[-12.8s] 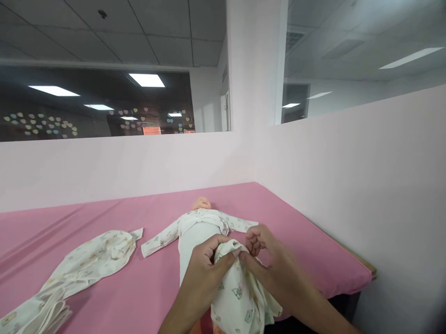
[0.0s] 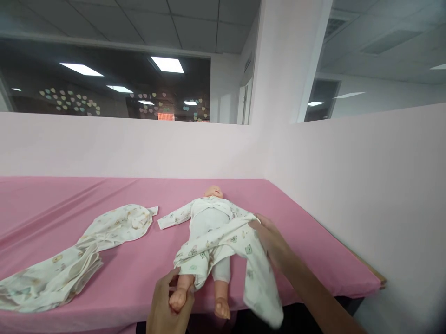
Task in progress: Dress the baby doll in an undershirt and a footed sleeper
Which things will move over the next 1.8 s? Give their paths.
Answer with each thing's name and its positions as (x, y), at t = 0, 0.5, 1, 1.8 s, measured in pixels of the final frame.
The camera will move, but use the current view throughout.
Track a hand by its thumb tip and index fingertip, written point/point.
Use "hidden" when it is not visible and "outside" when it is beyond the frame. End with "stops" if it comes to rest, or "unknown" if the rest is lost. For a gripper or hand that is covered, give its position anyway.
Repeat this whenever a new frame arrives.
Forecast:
white pants with green animal print: (228, 246) (228, 255) (229, 256) (224, 247)
left hand: (187, 285)/(178, 268) (199, 257)/(198, 244) (228, 238)/(218, 238) (209, 209)/(213, 213)
right hand: (248, 222)/(241, 220) (259, 287)/(253, 253) (276, 262)/(271, 250) (290, 234)/(286, 235)

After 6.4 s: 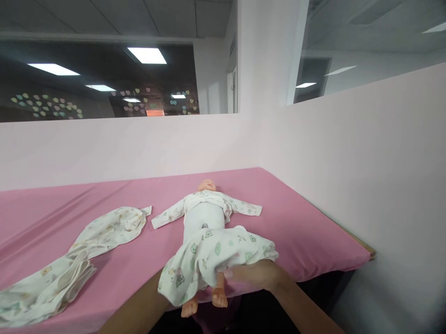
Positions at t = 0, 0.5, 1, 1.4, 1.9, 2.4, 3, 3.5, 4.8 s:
white pants with green animal print: (215, 254) (208, 265) (213, 258) (209, 267) (217, 272) (208, 298) (214, 288) (227, 278) (221, 268)
right hand: (223, 265)/(222, 257) (222, 253)/(218, 263) (231, 242)/(229, 238) (209, 243)/(201, 251) (205, 253)/(198, 254) (208, 272)/(206, 281) (233, 268)/(230, 272) unknown

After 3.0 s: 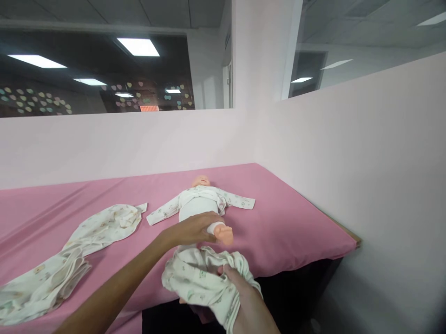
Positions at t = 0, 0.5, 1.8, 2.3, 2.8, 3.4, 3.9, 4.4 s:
white pants with green animal print: (208, 279) (221, 269) (215, 260) (215, 255) (212, 253) (204, 259) (200, 259) (202, 242)
left hand: (218, 237)/(224, 233) (220, 242)/(218, 248) (216, 263)/(223, 265) (211, 246)/(211, 255) (210, 249)/(217, 245) (181, 256)/(178, 261) (182, 247)/(183, 251) (192, 213)/(195, 212)

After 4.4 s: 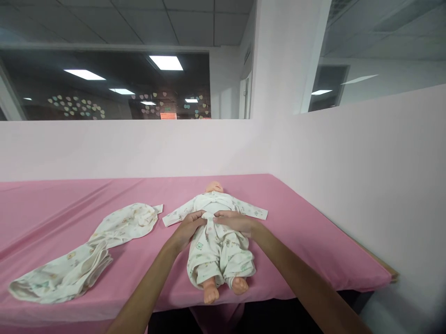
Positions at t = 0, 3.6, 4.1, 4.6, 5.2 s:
baby doll in white undershirt: (215, 222) hidden hidden (222, 233) (222, 234)
right hand: (214, 218)/(213, 222) (239, 217)/(235, 218) (241, 209)/(241, 214) (207, 210)/(210, 216) (204, 209)/(202, 211)

